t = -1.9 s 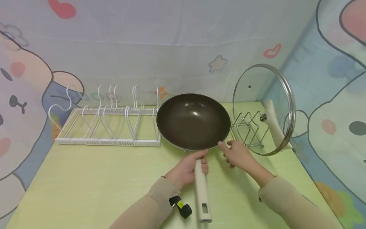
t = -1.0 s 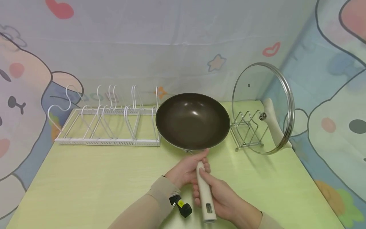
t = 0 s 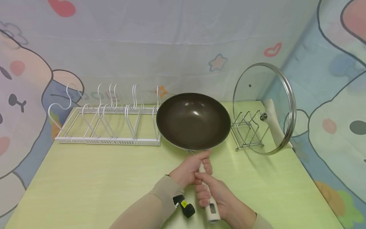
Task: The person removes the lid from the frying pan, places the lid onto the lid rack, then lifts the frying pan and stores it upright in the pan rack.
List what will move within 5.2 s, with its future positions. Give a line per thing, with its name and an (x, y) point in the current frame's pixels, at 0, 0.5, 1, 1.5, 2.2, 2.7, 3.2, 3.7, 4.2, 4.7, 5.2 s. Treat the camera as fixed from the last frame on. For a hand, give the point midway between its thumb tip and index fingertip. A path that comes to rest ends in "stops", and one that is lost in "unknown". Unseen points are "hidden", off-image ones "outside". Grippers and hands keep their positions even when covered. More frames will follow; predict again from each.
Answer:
white frying pan with dark interior: (193, 123) (195, 122) (196, 121) (194, 119) (190, 116) (189, 114) (188, 110) (183, 107) (182, 104) (184, 103) (180, 99)
left hand: (205, 152) (207, 152) (208, 152) (207, 151) (204, 149) (203, 149) (201, 148) (197, 150) (196, 151) (197, 151) (194, 150)

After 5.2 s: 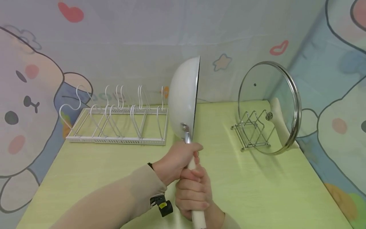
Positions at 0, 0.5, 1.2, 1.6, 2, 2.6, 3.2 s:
white frying pan with dark interior: (183, 99) (175, 91) (168, 73) (157, 65) (148, 60) (132, 55) (129, 63)
left hand: (197, 149) (189, 145) (180, 135) (171, 129) (164, 126) (152, 123) (148, 126)
right hand: (194, 171) (185, 168) (173, 162) (162, 159) (153, 158) (139, 156) (136, 158)

